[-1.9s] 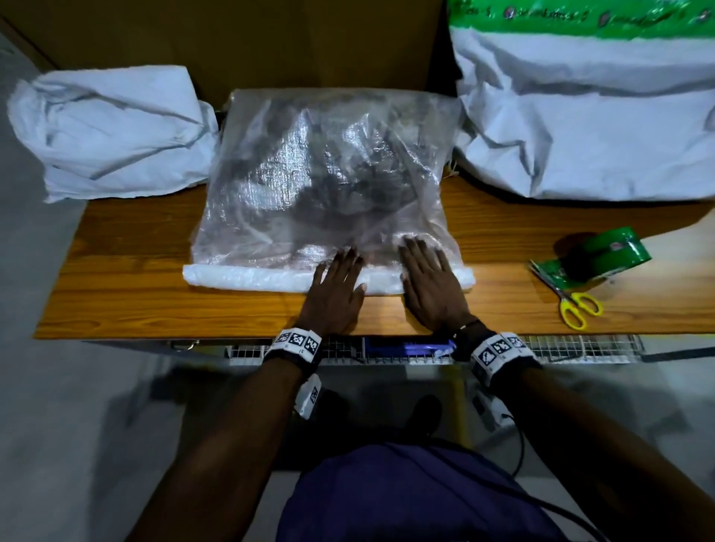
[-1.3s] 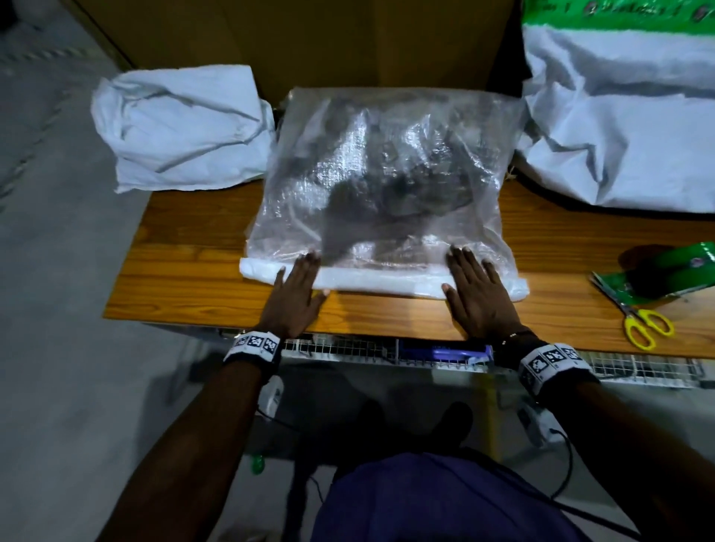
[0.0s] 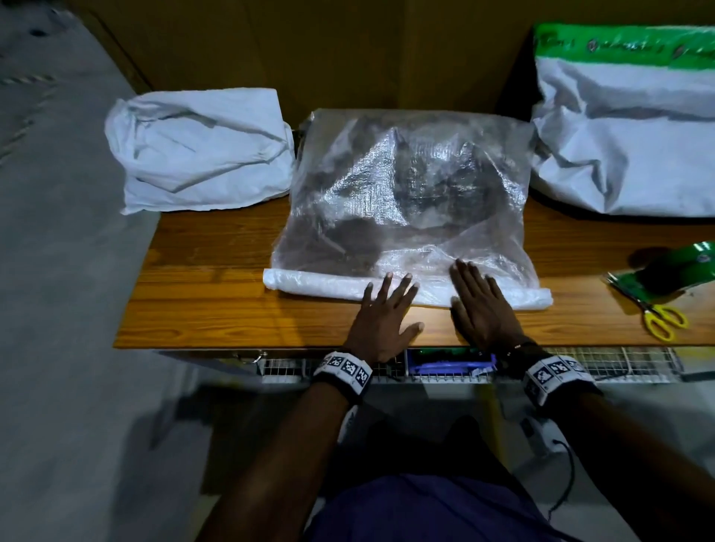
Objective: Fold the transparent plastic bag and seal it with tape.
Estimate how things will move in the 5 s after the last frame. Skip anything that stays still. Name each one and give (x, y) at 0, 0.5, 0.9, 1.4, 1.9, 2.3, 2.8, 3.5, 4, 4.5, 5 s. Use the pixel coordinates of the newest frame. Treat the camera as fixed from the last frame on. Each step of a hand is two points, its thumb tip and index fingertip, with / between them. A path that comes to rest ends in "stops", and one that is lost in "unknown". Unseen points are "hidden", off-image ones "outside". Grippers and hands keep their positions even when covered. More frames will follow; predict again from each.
transparent plastic bag: (409, 208) (409, 209) (414, 210) (409, 208) (408, 209) (429, 207) (449, 204) (449, 204) (449, 206) (457, 208) (439, 210)
green tape roll: (684, 269) (684, 269) (684, 269) (684, 269) (684, 269) (670, 269) (665, 266) (670, 254) (675, 246) outside (626, 210)
yellow-handled scissors: (650, 310) (650, 310) (650, 310) (650, 310) (650, 310) (650, 310) (637, 307) (611, 309) (593, 308) (598, 303) (598, 303)
left hand: (420, 324)/(414, 285) (421, 323)/(415, 286) (315, 309)/(309, 274) (329, 305)/(319, 276) (501, 306)/(507, 277) (608, 303)/(558, 281) (649, 321)/(570, 293) (603, 312)/(562, 287) (579, 319)/(568, 296) (575, 316)/(554, 300) (519, 318)/(523, 287)
right hand: (459, 299)/(459, 268) (432, 324)/(436, 289) (435, 326)/(437, 289) (480, 318)/(483, 286) (561, 291)/(566, 258) outside/(688, 248) outside/(691, 258) outside/(697, 239) outside/(708, 230) outside (713, 204)/(677, 194)

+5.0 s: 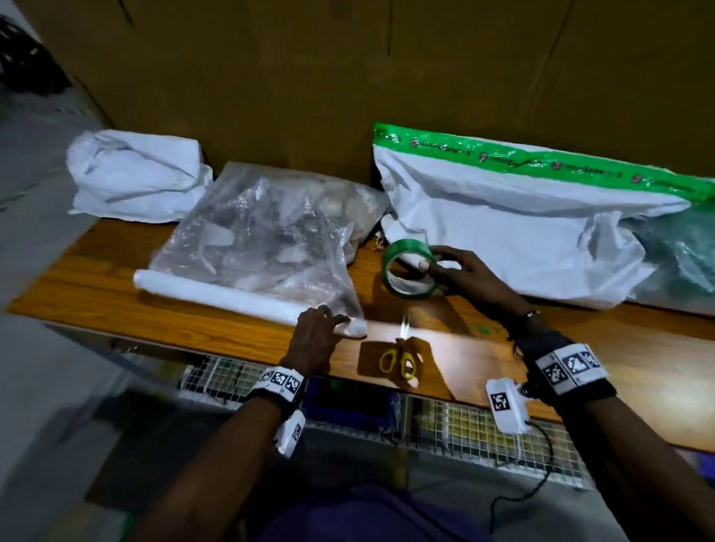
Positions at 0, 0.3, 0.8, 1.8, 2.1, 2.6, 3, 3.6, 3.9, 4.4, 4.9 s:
transparent plastic bag: (268, 244) (269, 241) (263, 238) (255, 238) (251, 234) (239, 231) (232, 229) (238, 230) stops
green tape roll: (409, 268) (357, 277) (335, 289) (215, 260) (208, 263) (194, 274) (192, 279) stops
left hand: (330, 351)/(342, 324) (307, 331)/(324, 304) (193, 287)/(201, 287) (176, 275)/(178, 279) (184, 278)/(195, 278) (180, 274)/(178, 271) (175, 273)/(172, 271) (179, 269)/(179, 275) (179, 273)/(176, 276) (168, 275)/(173, 279) (160, 275)/(156, 270)
right hand: (419, 264)/(418, 256) (376, 277)/(358, 286) (353, 283)/(342, 292) (215, 273)/(218, 273) (199, 280)/(216, 268) (184, 293)/(203, 270) (182, 303)/(203, 277) (189, 306)/(204, 282) (185, 304)/(203, 276) (184, 303)/(203, 275) (185, 297)/(206, 270)

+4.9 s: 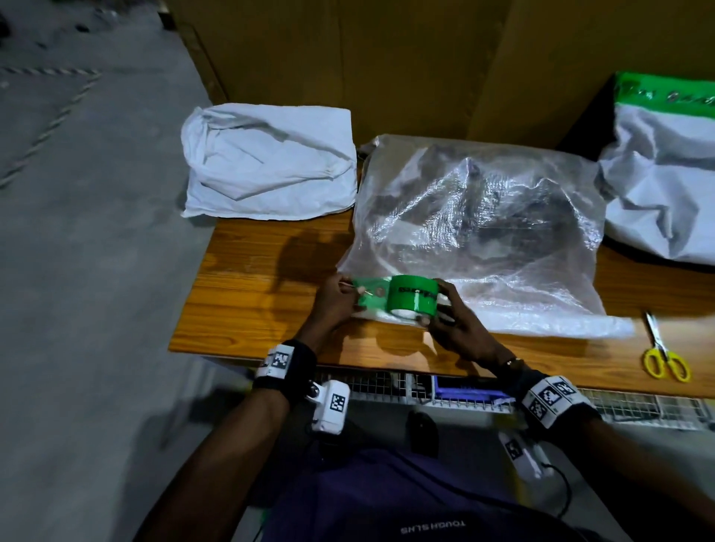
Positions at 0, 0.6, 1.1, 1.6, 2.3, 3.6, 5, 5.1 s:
green tape roll: (413, 297) (393, 300) (391, 297) (378, 293) (381, 290) (428, 294) (490, 309) (489, 305)
left hand: (360, 290)/(355, 285) (341, 290)/(337, 288) (331, 295)/(335, 285) (335, 294)/(333, 285) (354, 322)/(351, 282) (393, 332)/(375, 290) (440, 342)/(420, 293) (444, 338)/(420, 292)
right hand: (422, 319)/(430, 282) (400, 321)/(400, 285) (407, 327)/(385, 280) (390, 321)/(369, 276) (391, 308)/(385, 269) (431, 302)/(426, 267) (499, 318)/(492, 283) (498, 316)/(496, 278)

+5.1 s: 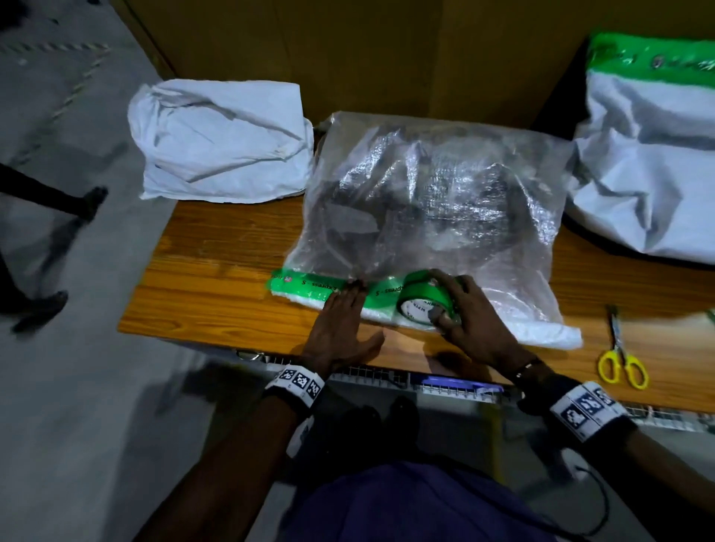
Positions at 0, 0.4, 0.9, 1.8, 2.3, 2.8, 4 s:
transparent plastic bag: (431, 226) (415, 222) (412, 221) (416, 223) (418, 220) (417, 219) (425, 222)
green tape roll: (427, 298) (400, 293) (430, 303) (462, 320) (481, 323) (501, 325) (546, 324)
left hand: (384, 330)/(365, 282) (388, 332)/(374, 282) (386, 335)/(374, 284) (433, 340)/(415, 286) (455, 356)/(430, 293) (471, 367)/(443, 305) (528, 366)/(490, 313)
right hand: (435, 311)/(436, 270) (407, 311)/(419, 273) (434, 318)/(441, 276) (466, 339)/(474, 296) (484, 341)/(482, 292) (505, 335)/(497, 293) (552, 347)/(553, 305)

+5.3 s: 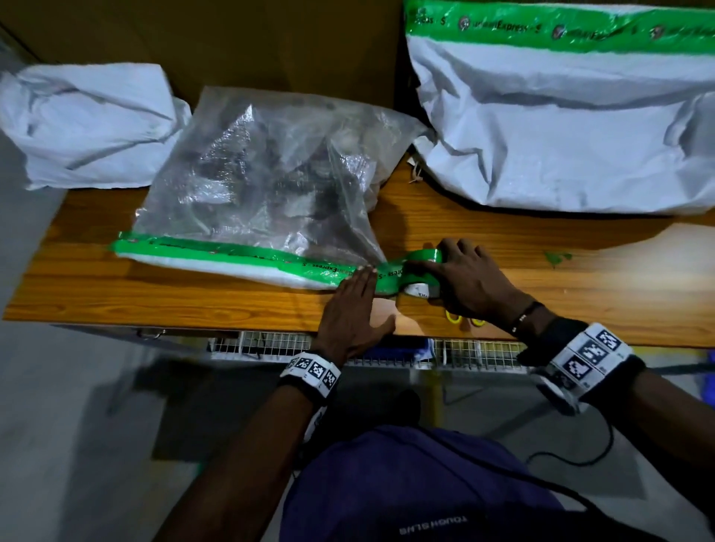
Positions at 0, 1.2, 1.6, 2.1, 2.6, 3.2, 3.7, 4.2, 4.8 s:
transparent plastic bag: (273, 188) (256, 186) (255, 183) (251, 179) (257, 182) (262, 183) (261, 184) (256, 190) (252, 189)
green tape roll: (423, 274) (436, 272) (454, 278) (454, 270) (458, 266) (464, 265) (471, 266) stops
left hand: (394, 313)/(372, 269) (395, 310)/(377, 270) (395, 308)/(377, 263) (387, 302)/(374, 255) (431, 307)/(407, 257) (445, 312)/(418, 263) (340, 288)/(345, 268) (323, 281)/(331, 265) (297, 294)/(311, 266)
right hand: (431, 296)/(410, 255) (437, 285)/(430, 248) (456, 291)/(439, 257) (460, 289)/(448, 255) (462, 284)/(445, 248) (467, 288)/(450, 252) (403, 290)/(390, 259) (366, 286)/(358, 272) (329, 286)/(323, 267)

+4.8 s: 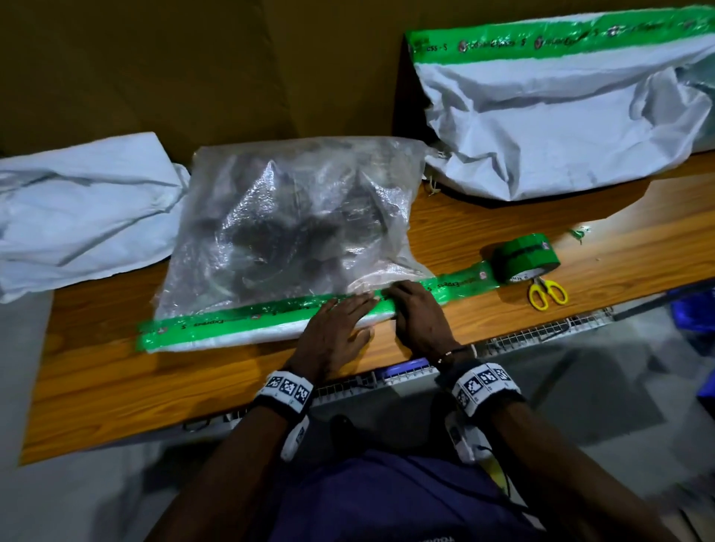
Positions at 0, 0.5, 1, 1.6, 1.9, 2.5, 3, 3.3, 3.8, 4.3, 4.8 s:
transparent plastic bag: (294, 238) (298, 239) (299, 239) (304, 240) (296, 240) (278, 249) (278, 249) (274, 249) (292, 244) (299, 239) (301, 238)
left hand: (369, 331)/(373, 299) (316, 348)/(315, 305) (235, 360)/(237, 323) (202, 364)/(201, 334) (160, 351)/(165, 334) (160, 343)/(164, 331) (161, 342)/(159, 323) (202, 361)/(203, 323) (233, 358)/(228, 326) (273, 334)/(282, 315) (325, 326)/(333, 306)
right hand: (399, 313)/(384, 297) (350, 327)/(336, 304) (344, 323)/(331, 305) (285, 334)/(276, 316) (283, 339)/(274, 318) (260, 360)/(241, 329) (257, 353)/(244, 328) (240, 357)/(231, 331) (338, 339)/(335, 306) (367, 342)/(357, 305) (416, 327)/(406, 293)

